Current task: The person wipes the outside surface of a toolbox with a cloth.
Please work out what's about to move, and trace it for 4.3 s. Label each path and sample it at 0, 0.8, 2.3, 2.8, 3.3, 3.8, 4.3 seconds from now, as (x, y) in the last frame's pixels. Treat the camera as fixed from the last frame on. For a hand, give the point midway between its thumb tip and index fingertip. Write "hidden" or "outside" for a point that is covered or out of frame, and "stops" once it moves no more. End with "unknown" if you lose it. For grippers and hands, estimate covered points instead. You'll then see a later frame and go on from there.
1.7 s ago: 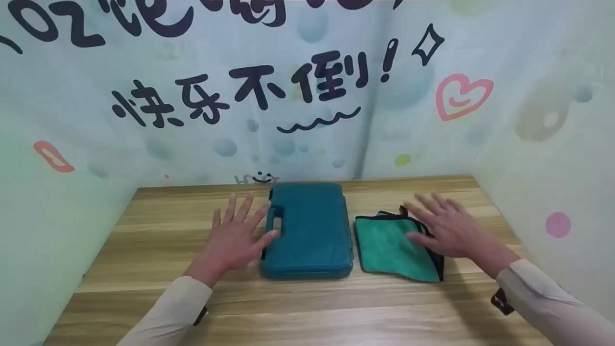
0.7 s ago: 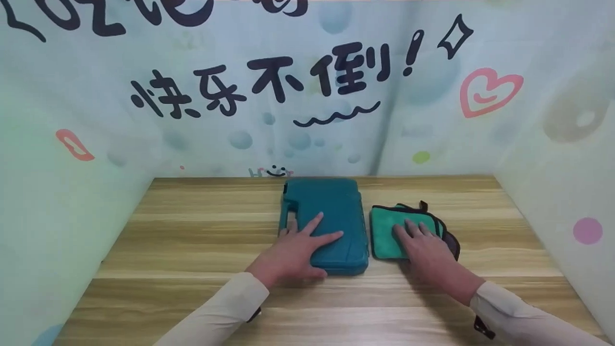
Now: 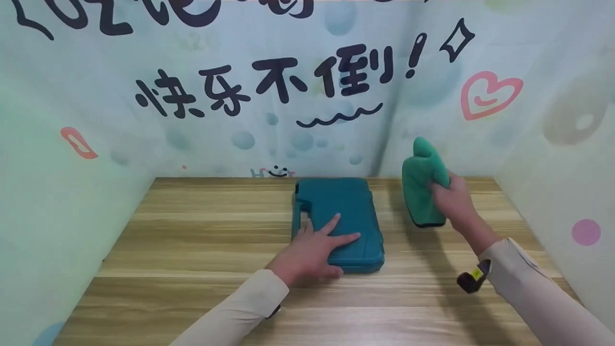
green cloth with black trim: (423, 185) (366, 190) (357, 185) (328, 187) (328, 186) (325, 191) (322, 207)
right hand: (427, 174) (364, 190) (348, 183) (315, 186) (316, 186) (316, 193) (317, 214)

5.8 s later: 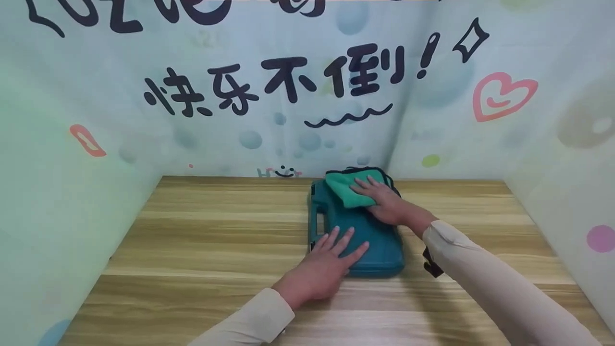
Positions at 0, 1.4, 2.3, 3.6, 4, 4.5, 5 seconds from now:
green cloth with black trim: (357, 187) (361, 186) (354, 212) (354, 250) (365, 232) (370, 209) (370, 194)
right hand: (357, 187) (359, 187) (350, 216) (352, 257) (366, 237) (370, 211) (369, 195)

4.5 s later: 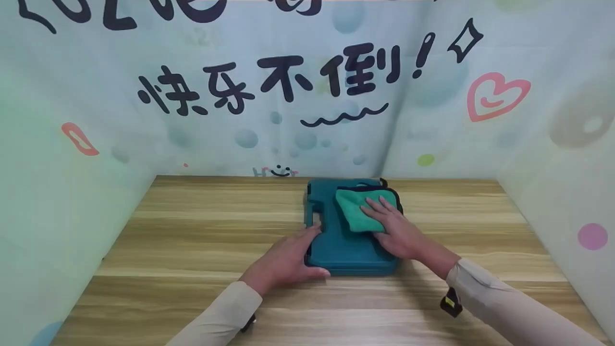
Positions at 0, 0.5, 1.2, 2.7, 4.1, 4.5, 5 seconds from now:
green cloth with black trim: (366, 208) (366, 193) (367, 183) (360, 178) (305, 180) stops
left hand: (325, 240) (325, 240) (324, 241) (348, 247) stops
right hand: (366, 210) (365, 194) (363, 179) (360, 174) (307, 177) stops

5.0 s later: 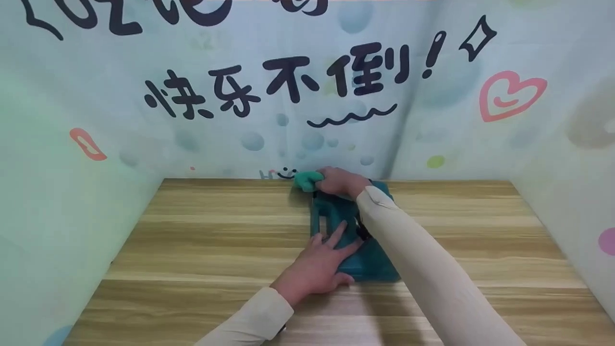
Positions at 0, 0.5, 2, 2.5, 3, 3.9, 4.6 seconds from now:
green cloth with black trim: (312, 181) (358, 177) (400, 201) (406, 222) (412, 240) (399, 198) (388, 181)
right hand: (315, 180) (358, 167) (396, 204) (401, 223) (406, 236) (393, 197) (387, 179)

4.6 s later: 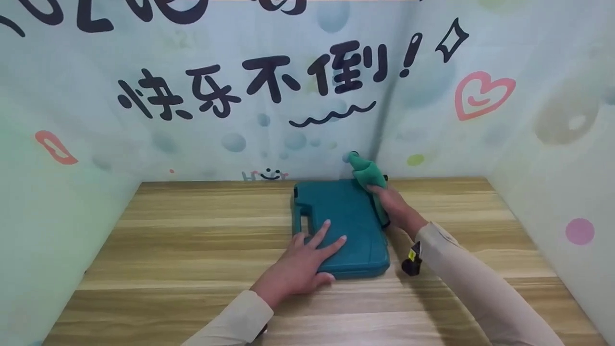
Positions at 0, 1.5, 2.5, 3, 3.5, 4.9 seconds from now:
green cloth with black trim: (370, 180) (361, 236) (320, 283) (307, 295) (298, 304) (389, 291)
left hand: (340, 251) (320, 243) (308, 246) (323, 240) (326, 245) (325, 249)
right hand: (369, 178) (368, 233) (318, 291) (300, 299) (292, 307) (388, 300)

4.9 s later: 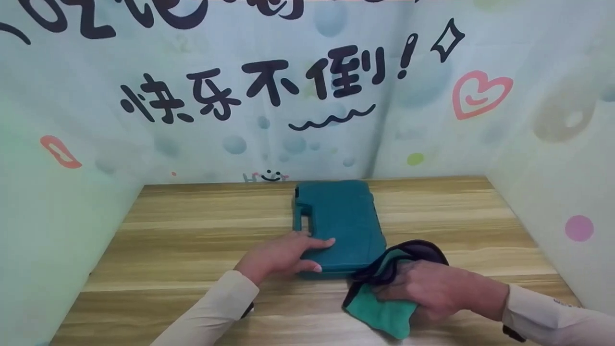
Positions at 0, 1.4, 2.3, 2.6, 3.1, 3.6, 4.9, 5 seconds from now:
green cloth with black trim: (389, 289) (319, 298) (294, 304) (300, 304) (339, 297) (359, 291) (366, 196) (367, 194)
right hand: (388, 298) (316, 301) (295, 301) (303, 302) (341, 298) (361, 291) (367, 179) (368, 176)

